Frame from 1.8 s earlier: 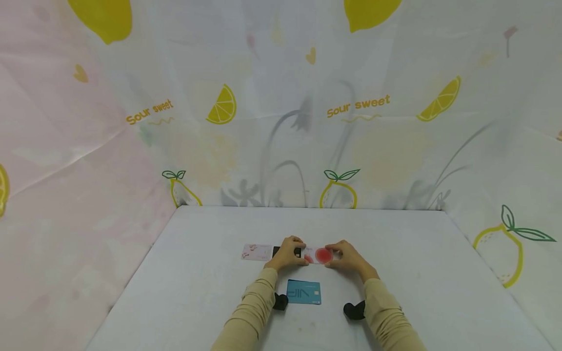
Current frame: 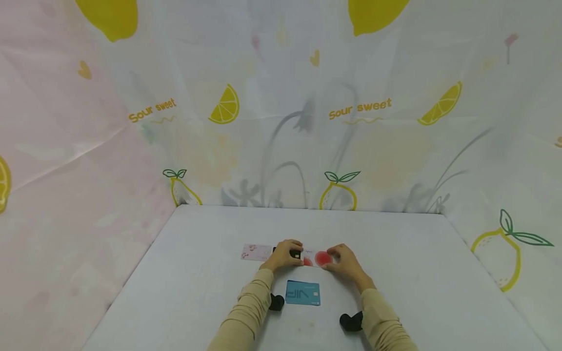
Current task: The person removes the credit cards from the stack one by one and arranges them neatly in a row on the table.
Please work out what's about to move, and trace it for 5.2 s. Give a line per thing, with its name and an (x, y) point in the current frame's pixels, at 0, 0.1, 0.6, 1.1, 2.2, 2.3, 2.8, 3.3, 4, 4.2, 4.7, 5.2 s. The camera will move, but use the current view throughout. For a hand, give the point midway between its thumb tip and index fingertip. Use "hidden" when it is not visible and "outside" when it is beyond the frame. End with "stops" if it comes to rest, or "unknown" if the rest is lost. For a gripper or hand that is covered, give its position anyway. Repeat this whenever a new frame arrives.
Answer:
left hand: (299, 257) (299, 257) (299, 258) (299, 258) (301, 251) (301, 248) (300, 253) (299, 258) (296, 272) (295, 276) (292, 285) (290, 290)
right hand: (321, 261) (321, 261) (320, 261) (319, 261) (323, 254) (324, 254) (323, 254) (322, 260) (321, 274) (320, 277) (316, 287) (313, 297)

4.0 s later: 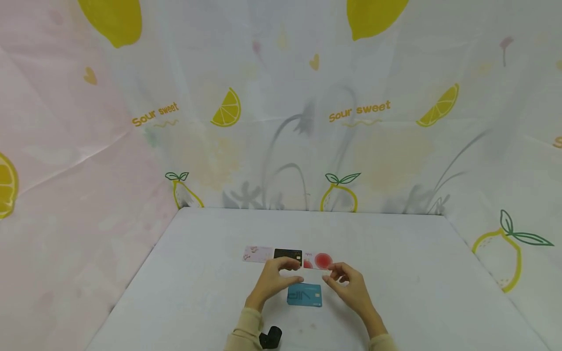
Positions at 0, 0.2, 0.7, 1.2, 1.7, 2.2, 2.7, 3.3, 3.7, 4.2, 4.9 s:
teal VIP card: (305, 295) (305, 295) (305, 295) (305, 295) (304, 294) (304, 295) (304, 294) (305, 292) (310, 288) (316, 286) (324, 279)
left hand: (297, 273) (296, 277) (294, 286) (292, 291) (292, 296) (291, 295) (291, 294) (292, 294) (295, 291) (301, 288) (308, 281)
right hand: (322, 275) (322, 278) (317, 288) (314, 298) (313, 299) (313, 298) (313, 299) (308, 294) (312, 291) (320, 286) (331, 279)

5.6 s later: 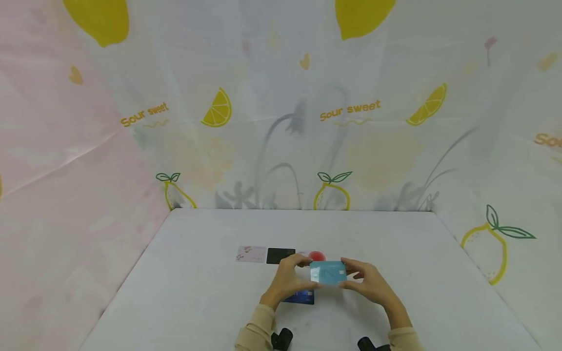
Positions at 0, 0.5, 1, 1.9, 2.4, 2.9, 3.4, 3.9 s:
teal VIP card: (328, 272) (337, 266) (343, 258) (348, 254) (348, 251) (349, 254) (346, 256) (345, 257)
left hand: (313, 275) (321, 268) (328, 261) (334, 255) (334, 253) (334, 256) (329, 256) (326, 254)
right hand: (335, 272) (344, 266) (351, 260) (356, 258) (353, 254) (355, 256) (352, 257) (350, 260)

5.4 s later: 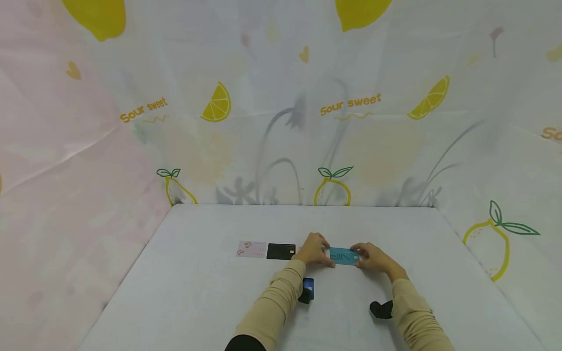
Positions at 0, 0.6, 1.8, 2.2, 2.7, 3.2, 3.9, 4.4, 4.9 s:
teal VIP card: (344, 256) (346, 257) (332, 257) stops
dark blue VIP card: (307, 287) (307, 287) (307, 287) (307, 287) (294, 289) (292, 290) (292, 289) (294, 288) (307, 283)
left hand: (328, 258) (329, 258) (308, 263) (292, 277) (282, 283) (279, 288) (287, 285) (288, 287) (296, 281)
right hand: (349, 260) (350, 260) (334, 262) (313, 278) (299, 290) (300, 291) (298, 288) (303, 287) (315, 282)

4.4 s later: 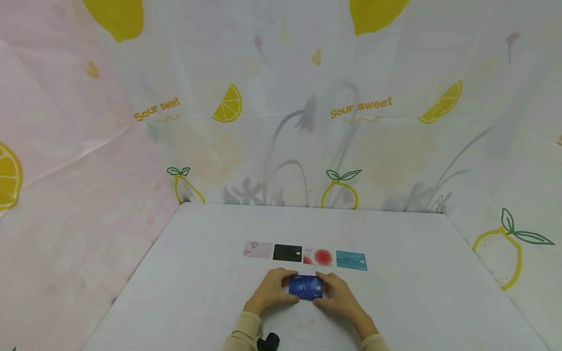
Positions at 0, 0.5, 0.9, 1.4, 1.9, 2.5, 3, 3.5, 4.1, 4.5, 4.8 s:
dark blue VIP card: (306, 287) (318, 281) (334, 275) (362, 262) (378, 253) (383, 255) (383, 258) stops
left hand: (294, 288) (302, 282) (319, 278) (347, 263) (364, 255) (367, 256) (368, 261) stops
right hand: (310, 288) (321, 284) (339, 278) (368, 264) (384, 257) (391, 259) (391, 261) (391, 261) (391, 263) stops

